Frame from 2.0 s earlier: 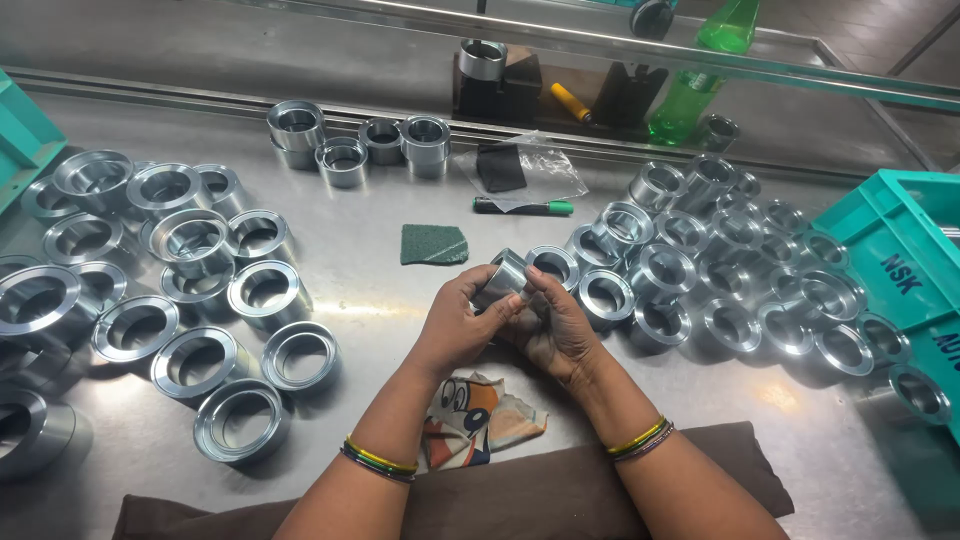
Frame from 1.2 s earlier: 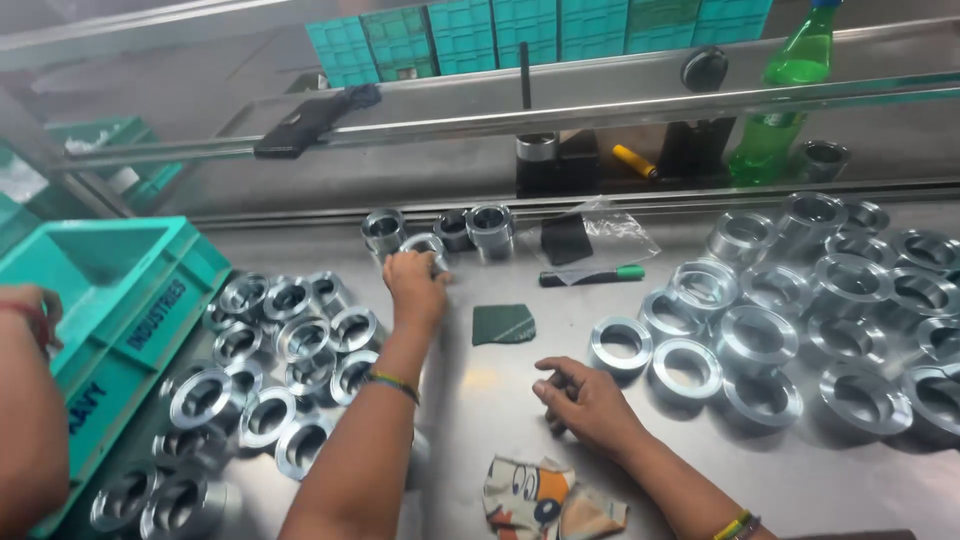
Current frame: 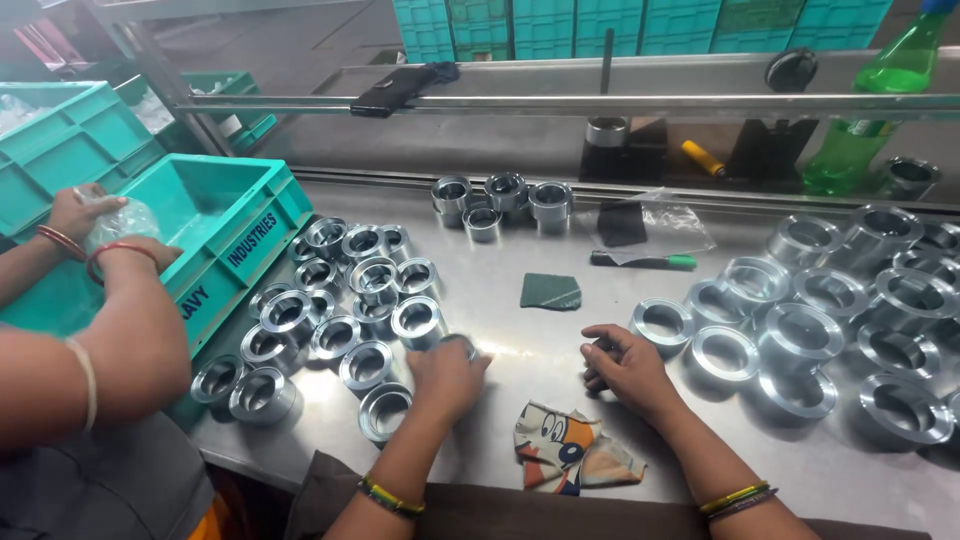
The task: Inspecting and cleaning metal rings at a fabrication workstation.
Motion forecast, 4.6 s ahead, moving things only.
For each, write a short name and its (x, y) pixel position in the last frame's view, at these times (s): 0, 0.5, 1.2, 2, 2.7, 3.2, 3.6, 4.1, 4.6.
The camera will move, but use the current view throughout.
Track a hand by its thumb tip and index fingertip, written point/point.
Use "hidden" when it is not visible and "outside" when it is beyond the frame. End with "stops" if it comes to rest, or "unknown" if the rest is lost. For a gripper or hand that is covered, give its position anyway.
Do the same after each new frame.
shiny steel ring: (456, 354) (576, 317) (616, 314) (611, 318) (560, 299) (589, 322) (567, 313) (546, 298) (554, 301)
cartoon-print cloth: (570, 449) (570, 449) (570, 449) (570, 449) (552, 448) (601, 316) (606, 368) (562, 416) (562, 416)
green scouring pad: (550, 291) (550, 291) (550, 291) (550, 291) (550, 291) (550, 291) (550, 291) (559, 281) (627, 294)
left hand: (489, 359)/(468, 363) (582, 347)/(583, 317) (612, 352)/(616, 313) (619, 351)/(618, 314) (576, 319)/(565, 301) (600, 343)/(592, 330) (582, 335)/(578, 312) (564, 312)/(542, 290) (564, 316)/(555, 305)
right hand: (586, 350)/(581, 337) (630, 314)/(599, 318) (645, 302)/(619, 323) (632, 309)/(610, 315) (563, 466)/(558, 447) (598, 318)/(604, 311) (603, 337)/(601, 341) (574, 325)/(572, 287) (648, 286)/(644, 268)

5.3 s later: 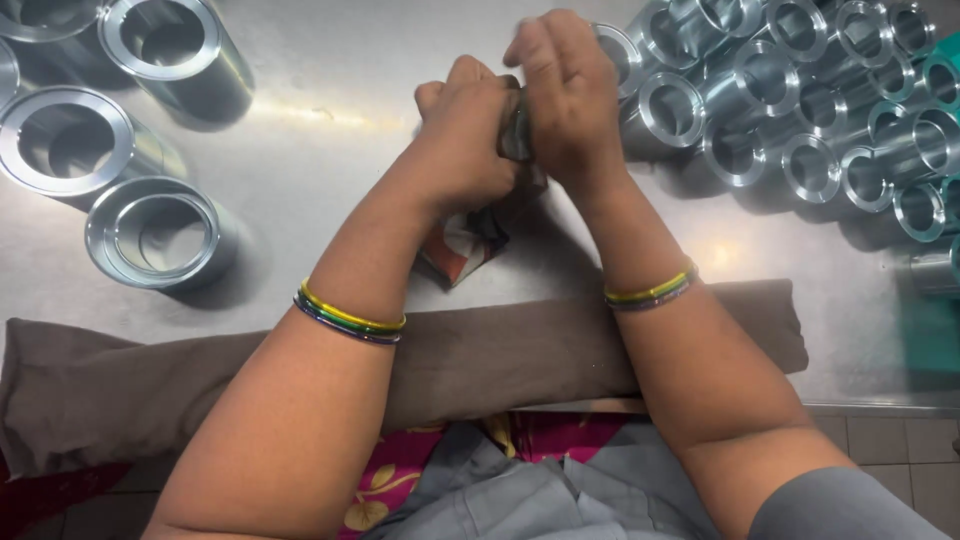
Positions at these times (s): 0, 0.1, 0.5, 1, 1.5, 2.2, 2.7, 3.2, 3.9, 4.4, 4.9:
shiny steel ring: (513, 132) (524, 127) hidden hidden hidden (505, 100) (498, 48) (470, 43) (476, 61) (487, 79) (493, 88)
green scouring pad: (523, 123) (545, 99) hidden hidden hidden (526, 143) (545, 69) (503, 106) (551, 61) (515, 83) hidden
left hand: (524, 176)/(520, 130) (511, 162)/(525, 108) (496, 154)/(488, 126) (493, 173)/(490, 107) (506, 162)/(511, 96) (516, 143)/(511, 79) (511, 106)/(506, 35) (491, 87)/(484, 68) (486, 101)/(488, 74) (488, 108)/(489, 67) (497, 107)/(495, 74)
right hand: (517, 39)/(521, 68) (558, 27)/(530, 50) (458, 73)/outside (462, 117)/(475, 13) (494, 74)/outside (498, 51)/outside (537, 64)/(534, 70) (500, 136)/(506, 75) (547, 67)/(538, 17) (542, 87)/(513, 28) (528, 94)/(515, 33)

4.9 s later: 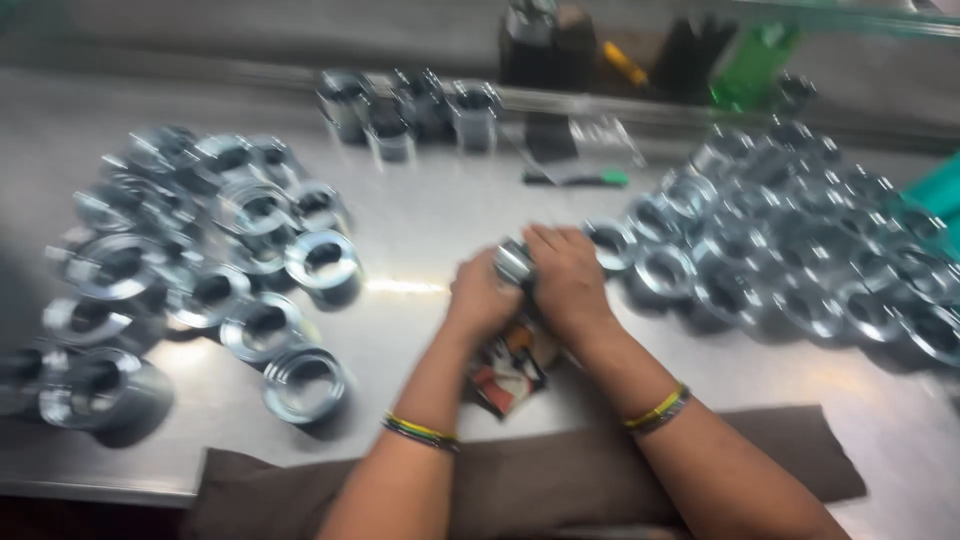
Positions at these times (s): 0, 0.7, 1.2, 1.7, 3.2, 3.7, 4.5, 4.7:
shiny steel ring: (513, 262) (505, 261) (508, 261) (500, 258) (471, 230) (509, 236) (540, 257) (540, 255)
green scouring pad: hidden hidden hidden hidden (550, 274) (484, 216) stops
left hand: (517, 276)/(513, 253) (515, 285)/(509, 266) (518, 286)/(512, 269) (511, 286)/(505, 266) (490, 251)/(462, 206) (513, 264)/(516, 230) (549, 282)/(543, 248) (542, 279)/(534, 240)
right hand: (536, 268)/(522, 232) (539, 269)/(522, 231) (540, 267)/(518, 230) (539, 271)/(513, 230) (568, 260)/(563, 228) (543, 249)/(550, 201) (530, 277)/(551, 213) (509, 301)/(516, 236)

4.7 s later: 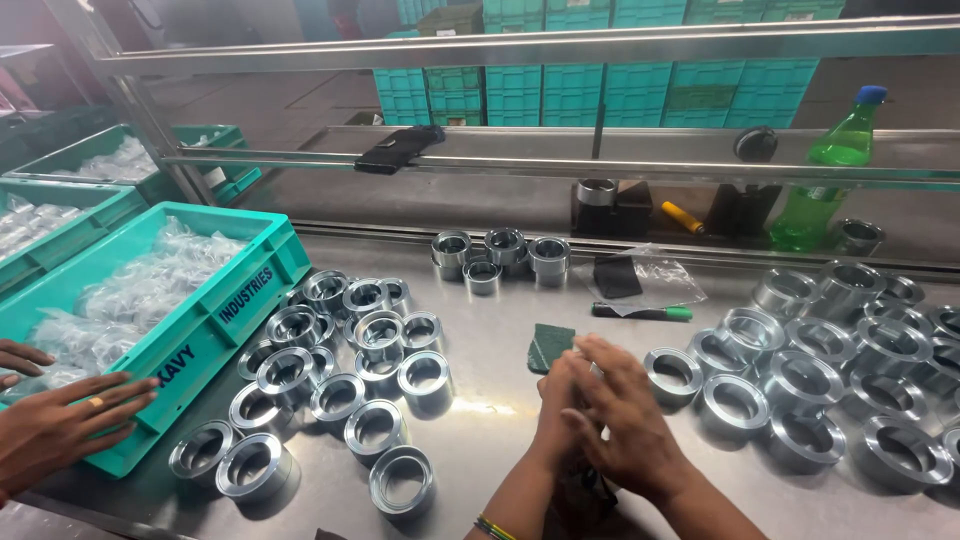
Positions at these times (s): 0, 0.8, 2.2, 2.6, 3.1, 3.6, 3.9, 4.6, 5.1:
left hand: (607, 396)/(598, 360) (614, 396)/(605, 357) (617, 398)/(608, 353) (615, 400)/(608, 353) (617, 400)/(611, 354) (617, 399)/(610, 353) (616, 397)/(610, 352) (618, 388)/(607, 349) (622, 393)/(617, 353)
right hand: (574, 407)/(579, 352) (630, 353)/(594, 372) (631, 345)/(598, 357) (631, 344)/(601, 363) (634, 346)/(600, 368) (633, 345)/(599, 367) (633, 346)/(598, 368) (610, 372)/(607, 333) (641, 338)/(600, 354)

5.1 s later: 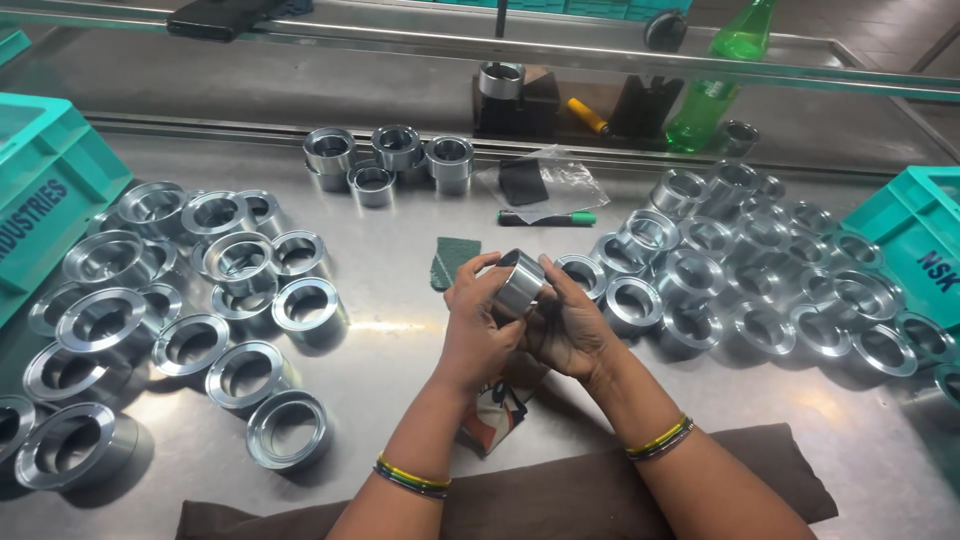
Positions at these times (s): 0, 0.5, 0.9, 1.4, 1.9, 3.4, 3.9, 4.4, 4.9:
shiny steel ring: (518, 283) (506, 283) (509, 282) (494, 282) (484, 288) (636, 278) stops
shiny steel ring: (309, 310) (309, 310) (309, 310) (309, 310) (309, 310) (514, 290) (510, 289) stops
left hand: (528, 319)/(523, 277) (519, 317)/(514, 269) (520, 314)/(506, 265) (512, 295)/(507, 272) (441, 262)/(466, 279) (518, 317)/(514, 289) (516, 319)/(514, 287) (520, 318)/(515, 283) (518, 316)/(512, 278)
right hand: (548, 259)/(505, 278) (529, 281)/(509, 263) (532, 275)/(510, 252) (540, 269)/(517, 280) (529, 278)/(509, 283) (540, 267)/(485, 302) (529, 285)/(507, 274) (540, 280)/(517, 275) (528, 288)/(515, 254)

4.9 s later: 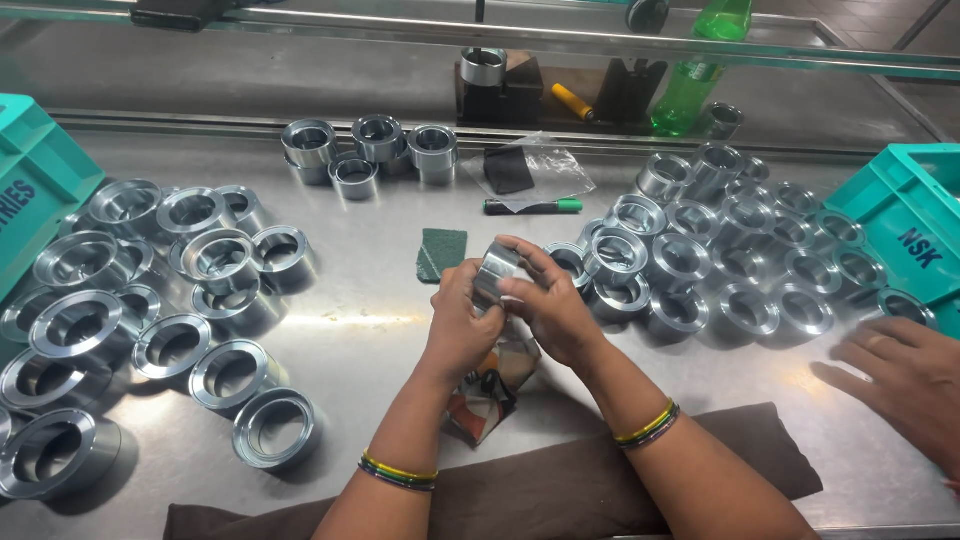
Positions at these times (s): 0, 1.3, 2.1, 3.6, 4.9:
shiny steel ring: (498, 272) (488, 288) (574, 265) stops
shiny steel ring: (222, 261) (222, 261) (222, 261) (212, 268) (308, 334)
left hand: (503, 305)/(496, 267) (417, 251)/(455, 264) (411, 260)/(435, 273) (280, 258)/(236, 233) (287, 327)/(289, 294)
right hand: (512, 276)/(499, 242) (491, 311)/(494, 299) (465, 342)/(466, 324) (484, 327)/(482, 322) (483, 324)/(481, 322)

